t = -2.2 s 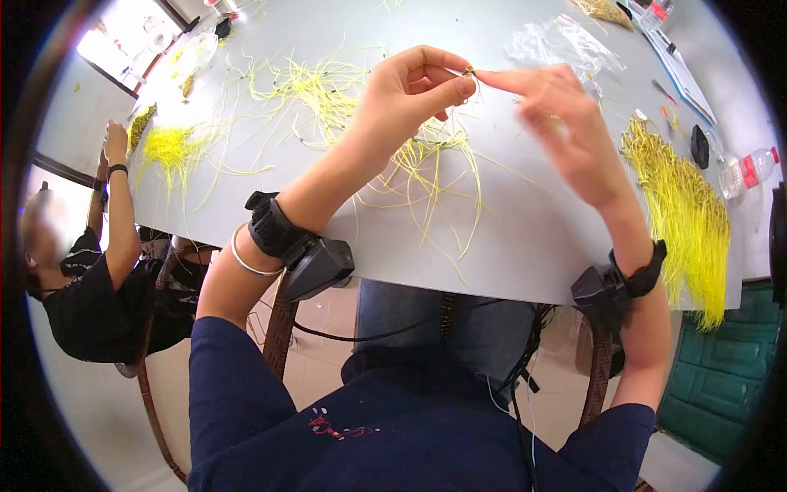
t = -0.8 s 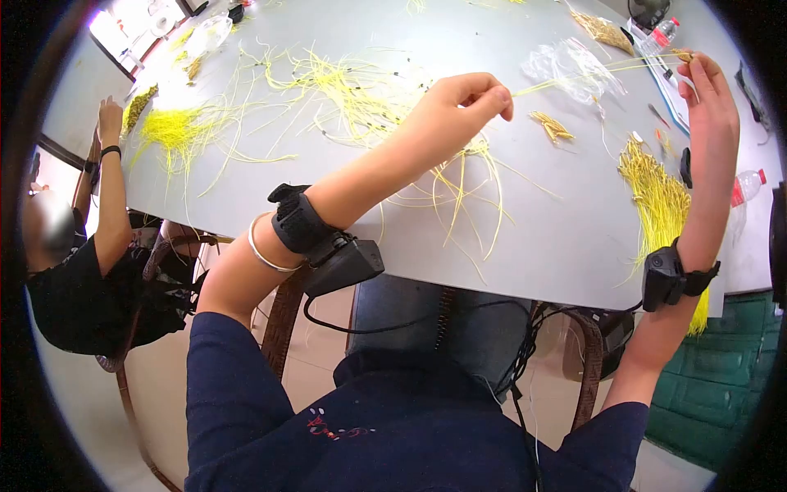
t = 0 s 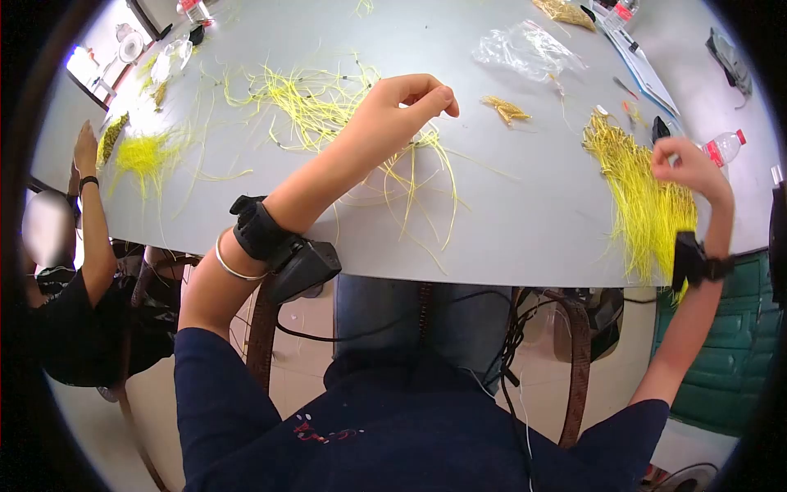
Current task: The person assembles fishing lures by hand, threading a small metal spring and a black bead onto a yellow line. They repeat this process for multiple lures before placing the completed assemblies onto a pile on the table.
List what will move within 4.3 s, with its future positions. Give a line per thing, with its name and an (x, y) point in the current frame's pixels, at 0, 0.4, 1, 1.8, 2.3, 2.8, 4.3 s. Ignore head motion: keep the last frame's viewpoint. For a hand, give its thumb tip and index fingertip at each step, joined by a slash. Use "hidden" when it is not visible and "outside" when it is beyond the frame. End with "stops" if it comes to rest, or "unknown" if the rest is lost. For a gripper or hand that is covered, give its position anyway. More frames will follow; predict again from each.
small brass spring: hidden hidden (518, 111) (436, 101) (416, 81) (427, 99) (430, 111)
yellow line with black bead: hidden hidden hidden hidden (424, 138) (450, 137) (500, 128)
left hand: (450, 94)/(448, 117) (447, 89)/(448, 113) (437, 77)/(442, 85) (431, 108)/(435, 99) (412, 78)/(423, 81) (423, 95)/(424, 100) (421, 109)/(424, 114)
right hand: (657, 174)/(662, 170) (588, 102)/(583, 93) (535, 110)/(538, 108) (454, 111)/(450, 101) (450, 131)/(447, 122) (481, 129)/(484, 124) (584, 48)/(562, 29)

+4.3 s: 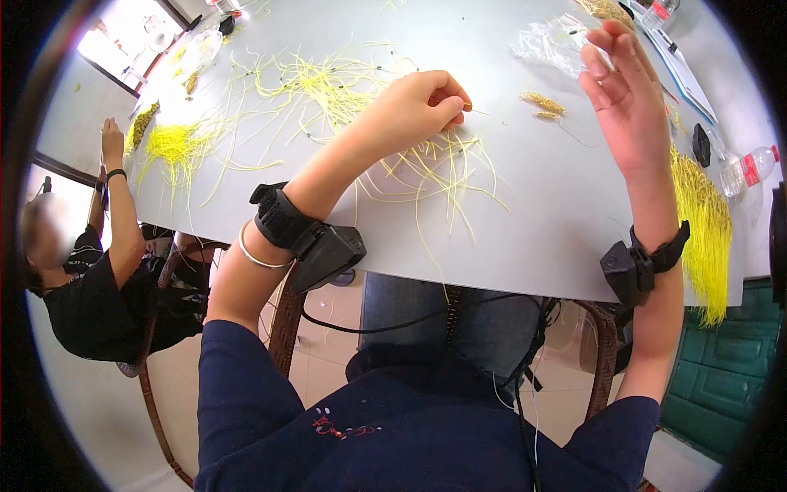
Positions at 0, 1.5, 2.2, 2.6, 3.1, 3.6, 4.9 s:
small brass spring: (467, 106) (490, 79) (491, 85) (492, 79) (501, 89) (504, 92) (499, 127)
yellow line with black bead: (541, 128) (510, 116) (549, 76) (500, 109) (499, 114) (503, 101) (494, 104)
left hand: (458, 104)/(462, 109) (492, 88)/(492, 81) (487, 86)/(489, 81) (484, 77)/(494, 82) (496, 88)/(503, 90) (495, 91)/(501, 88) (492, 97)/(480, 97)
right hand: (628, 46)/(605, 24) (514, 96)/(502, 78) (532, 76)/(510, 97) (496, 128)/(513, 157) (498, 127)/(530, 160) (505, 103)/(512, 141) (501, 108)/(502, 114)

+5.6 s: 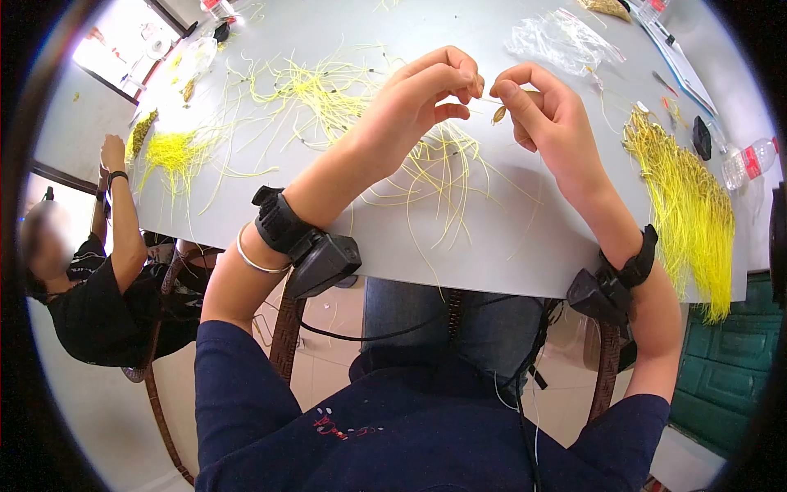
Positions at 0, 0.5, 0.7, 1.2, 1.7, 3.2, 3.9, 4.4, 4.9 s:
small brass spring: (499, 114) (495, 111) (494, 109) (490, 105) (471, 102) (461, 131) (474, 145) (464, 135) (464, 135)
yellow line with black bead: (489, 100) (491, 85) (494, 75) (483, 58) (485, 80) (476, 75) (520, 91) (516, 77) (462, 116)
left hand: (462, 73)/(466, 86) (454, 59)/(464, 75) (454, 50)/(496, 52) (492, 86)/(483, 32) (484, 90)/(475, 30) (491, 95)/(505, 66) (510, 128)/(518, 101) (502, 113)/(513, 106) (491, 108)/(465, 115)
right hand: (502, 87)/(494, 93) (499, 84)/(497, 89) (504, 80)/(509, 84) (498, 85)/(499, 88) (506, 91)/(509, 85) (518, 90)/(501, 95) (592, 49)/(573, 43) (584, 50)/(564, 47) (526, 74)/(499, 77)

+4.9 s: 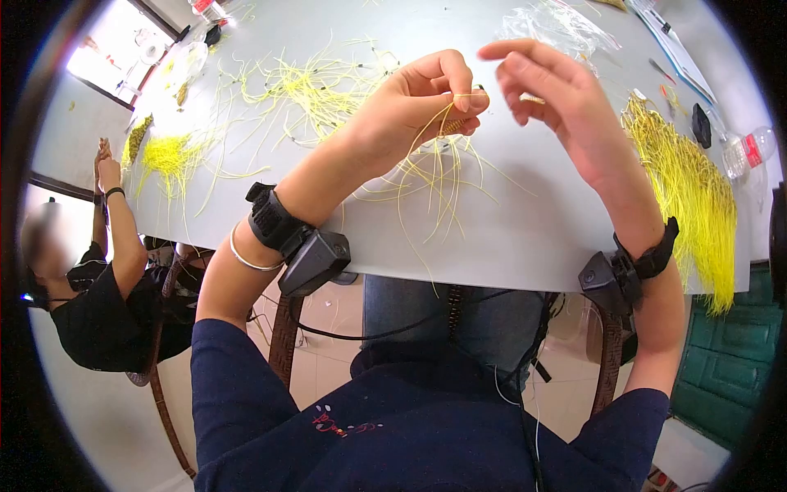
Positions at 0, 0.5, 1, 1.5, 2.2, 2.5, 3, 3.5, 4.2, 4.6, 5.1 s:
small brass spring: (451, 125) (446, 116) (454, 110) (475, 105) (503, 99) (514, 97) (489, 83) (492, 110) (431, 34) outside (450, 68)
yellow line with black bead: (449, 106) (453, 71) (521, 65) (548, 92) (543, 92) (564, 74) (509, 75) (503, 99) hidden hidden (387, 75)
yellow line with black bead: hidden hidden hidden hidden hidden hidden hidden hidden hidden (436, 132) (465, 91)
left hand: (478, 96)/(451, 104) (477, 80)/(451, 77) (472, 67)/(482, 76) (511, 127)/(504, 141) (519, 113)/(489, 142) (510, 105)/(513, 125) (485, 88)/(484, 84) (481, 114)/(476, 110) outside (391, 7)/(406, 21) (450, 77)/(445, 93)
right hand: (513, 60)/(487, 65) (535, 56)/(517, 65) (587, 28)/(582, 30) (638, 12)/(630, 12) (591, 25)/(569, 28) (665, 12)/(645, 8) (516, 81)/(517, 74) (502, 94)/(507, 87) (473, 113)/(466, 102) (451, 135)/(452, 130) (499, 64)/(486, 70)

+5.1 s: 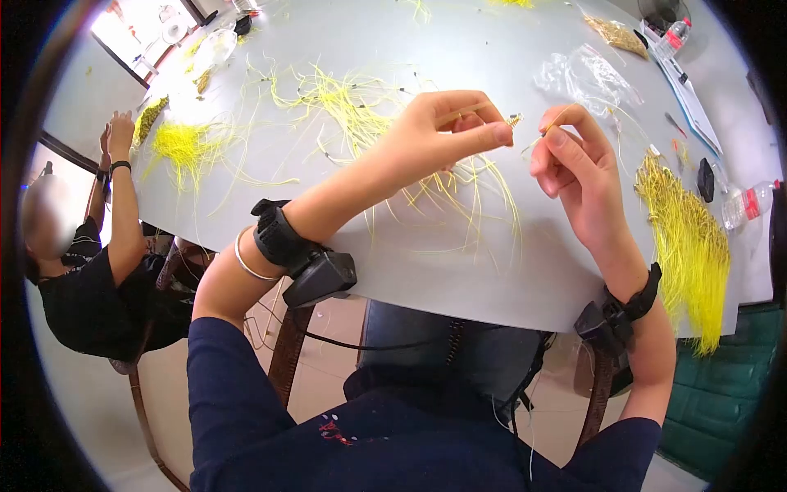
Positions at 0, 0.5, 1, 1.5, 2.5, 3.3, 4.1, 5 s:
small brass spring: (510, 122) (506, 121) (514, 142) (515, 146) (513, 152) (510, 163) (499, 173) (508, 176)
yellow line with black bead: (449, 116) (485, 142) (495, 170) (496, 176) (503, 183) (508, 197) (512, 207) (515, 211)
yellow line with black bead: (525, 150) (528, 157) (539, 152) (539, 154) (536, 152) (530, 193) (530, 214) (539, 205)
left hand: (513, 133)/(498, 143) (498, 133)/(489, 136) (509, 153)/(495, 160) (508, 153)/(494, 163) (506, 145)/(491, 172) (503, 167)/(493, 175) (496, 154)/(498, 147) (507, 148)/(502, 133)
right hand: (561, 131)/(547, 134) (540, 138)/(544, 131) (547, 137)/(551, 131) (544, 138)/(548, 133) (544, 145)/(532, 138) (521, 161)/(517, 163) (512, 171)/(510, 172) (516, 160)/(512, 164)

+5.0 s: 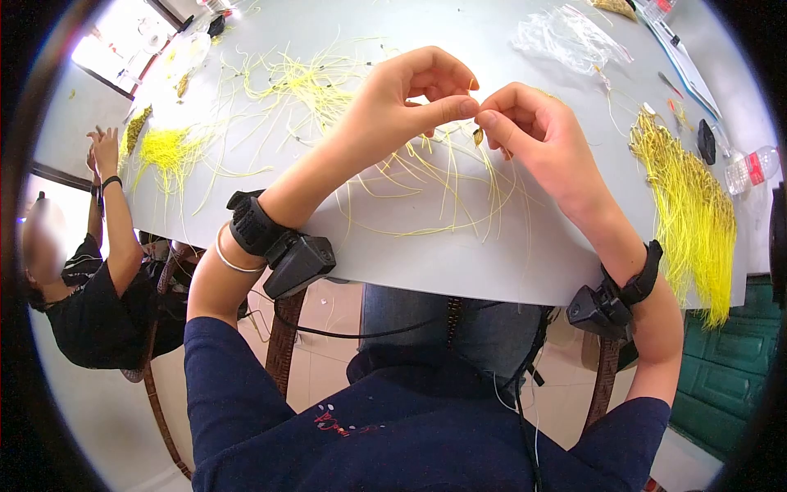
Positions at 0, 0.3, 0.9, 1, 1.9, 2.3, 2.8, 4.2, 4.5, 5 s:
small brass spring: (478, 137) (485, 128) (487, 108) (484, 106) (456, 150) (446, 144) (455, 145) hidden hidden hidden
yellow line with black bead: (491, 175) (490, 170) (484, 155) (481, 152) (483, 168) (477, 162) (480, 170) hidden hidden hidden
yellow line with black bead: (516, 166) (524, 160) (518, 142) (494, 77) (499, 105) (463, 129) (524, 81) (522, 100) (545, 160) (548, 106)
left hand: (474, 107)/(468, 93) (475, 114)/(473, 94) (452, 67)/(484, 72) (473, 72)/(494, 55) (488, 129)/(496, 121) (470, 111)/(472, 112) (489, 120)/(496, 109) (496, 146)/(484, 119) (508, 212)/(521, 186) (493, 117)/(451, 139)
right hand: (484, 118)/(482, 124) (493, 111)/(491, 117) (501, 101)/(502, 93) (502, 104)/(506, 89) (521, 93)/(526, 85) (488, 119)/(478, 111) (596, 66)/(568, 68) (606, 53)/(597, 55) (596, 57)/(584, 59) (663, 34)/(640, 43)

